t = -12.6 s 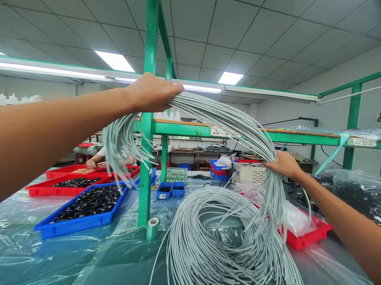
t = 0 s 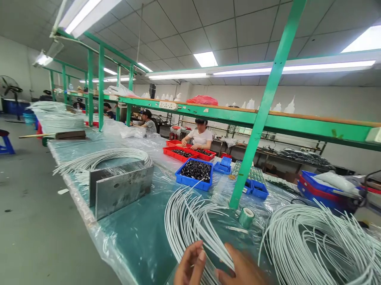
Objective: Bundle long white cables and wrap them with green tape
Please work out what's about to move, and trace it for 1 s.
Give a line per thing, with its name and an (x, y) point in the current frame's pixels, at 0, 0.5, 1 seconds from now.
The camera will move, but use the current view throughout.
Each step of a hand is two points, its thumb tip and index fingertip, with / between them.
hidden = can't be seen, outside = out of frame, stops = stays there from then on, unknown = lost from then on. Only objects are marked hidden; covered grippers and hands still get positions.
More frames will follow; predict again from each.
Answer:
right hand: (220, 271)/(220, 249) (222, 273)/(220, 267) (228, 233)/(226, 239)

